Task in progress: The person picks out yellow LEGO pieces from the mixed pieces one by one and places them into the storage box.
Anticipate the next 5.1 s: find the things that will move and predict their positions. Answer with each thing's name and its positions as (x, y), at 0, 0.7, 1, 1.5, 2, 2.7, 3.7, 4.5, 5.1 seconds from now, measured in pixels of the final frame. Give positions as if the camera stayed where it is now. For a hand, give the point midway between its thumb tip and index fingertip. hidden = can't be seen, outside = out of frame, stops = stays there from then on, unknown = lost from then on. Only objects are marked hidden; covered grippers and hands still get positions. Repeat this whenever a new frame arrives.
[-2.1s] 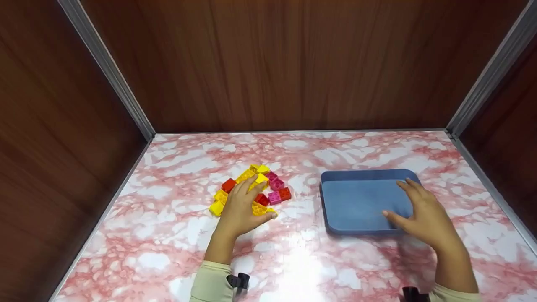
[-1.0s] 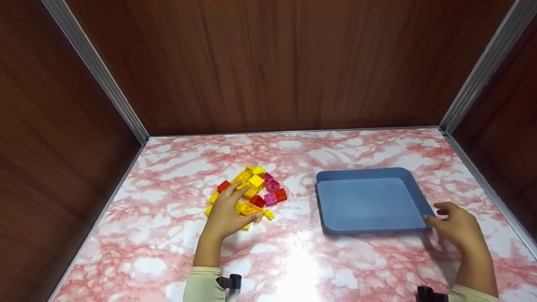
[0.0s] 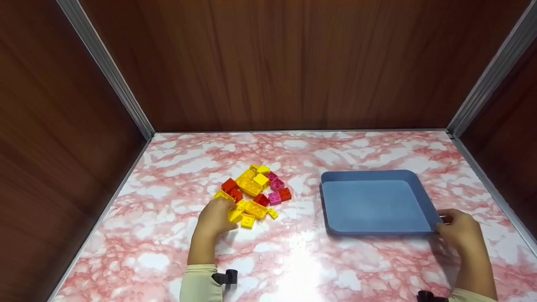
tall yellow square LEGO brick: (235, 216) (236, 210) (243, 206) (263, 205) (293, 206) (328, 199) (360, 189) (350, 191) (345, 192)
left hand: (241, 213) (241, 208) (251, 203) (272, 201) (302, 203) (335, 198) (364, 187) (352, 187) (347, 186)

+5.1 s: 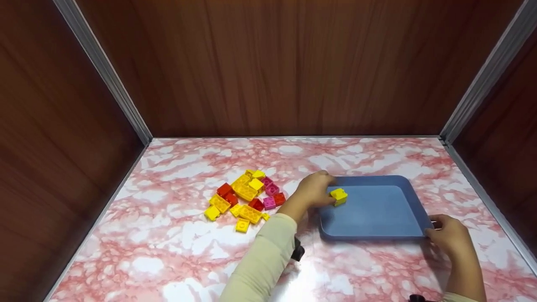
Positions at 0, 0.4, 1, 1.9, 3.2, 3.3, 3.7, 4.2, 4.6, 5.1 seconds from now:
yellow rectangular LEGO piece: (250, 215) (250, 215) (250, 215) (250, 215) (256, 210) (261, 212) (273, 214) (289, 218) (307, 218) (334, 215)
left hand: (340, 191) (329, 203) (303, 212) (259, 207) (261, 212) (265, 212) (278, 214) (295, 214) (313, 214) (338, 211)

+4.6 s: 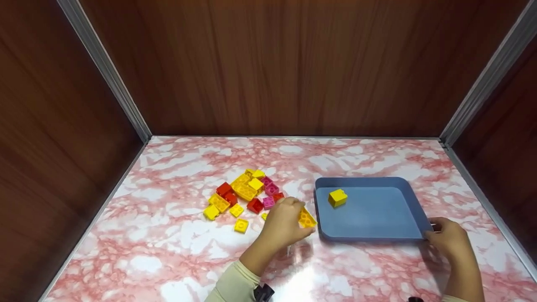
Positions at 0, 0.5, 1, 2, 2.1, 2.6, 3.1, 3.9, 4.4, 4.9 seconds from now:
yellow rectangular LEGO piece: (307, 219) (334, 216) (352, 212) (359, 209) (359, 209) (357, 204) stops
left hand: (313, 215) (338, 212) (352, 209) (360, 205) (360, 205) (366, 199) (356, 205) (312, 217) (289, 215) (278, 217)

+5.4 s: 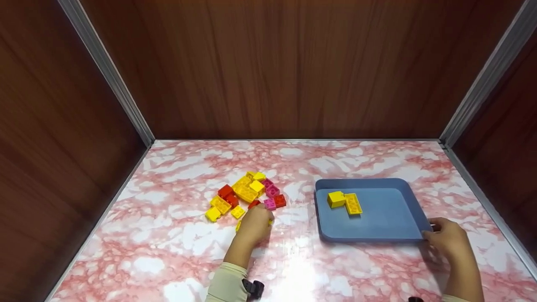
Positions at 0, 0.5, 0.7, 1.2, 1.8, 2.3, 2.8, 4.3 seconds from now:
tiny yellow LEGO piece: (270, 222) (270, 223) (272, 220) (286, 218) (320, 219) (337, 222) hidden (334, 217)
left hand: (275, 221) (274, 219) (277, 217) (292, 215) (326, 217) (335, 219) (338, 215) (313, 218)

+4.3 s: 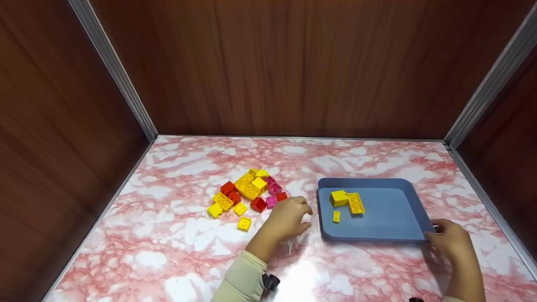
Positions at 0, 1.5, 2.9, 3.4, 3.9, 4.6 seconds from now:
flat yellow square LEGO piece: (244, 224) (244, 224) (264, 217) (284, 224) (304, 233) (323, 224)
left hand: (315, 217) (258, 221) (275, 215) (294, 222) (313, 231) (329, 224)

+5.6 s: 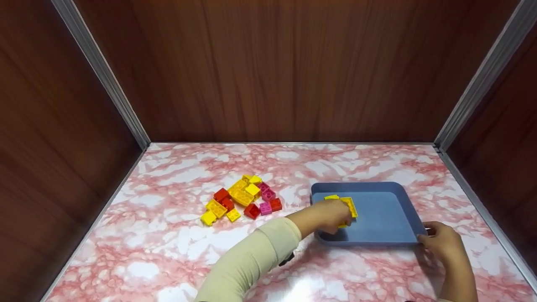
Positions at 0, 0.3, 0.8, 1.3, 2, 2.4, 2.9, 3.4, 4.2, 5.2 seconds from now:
left hand: (340, 222) (349, 230) (349, 229) (350, 225) (329, 220) (303, 213) (280, 208) (261, 199) (252, 196) (251, 197)

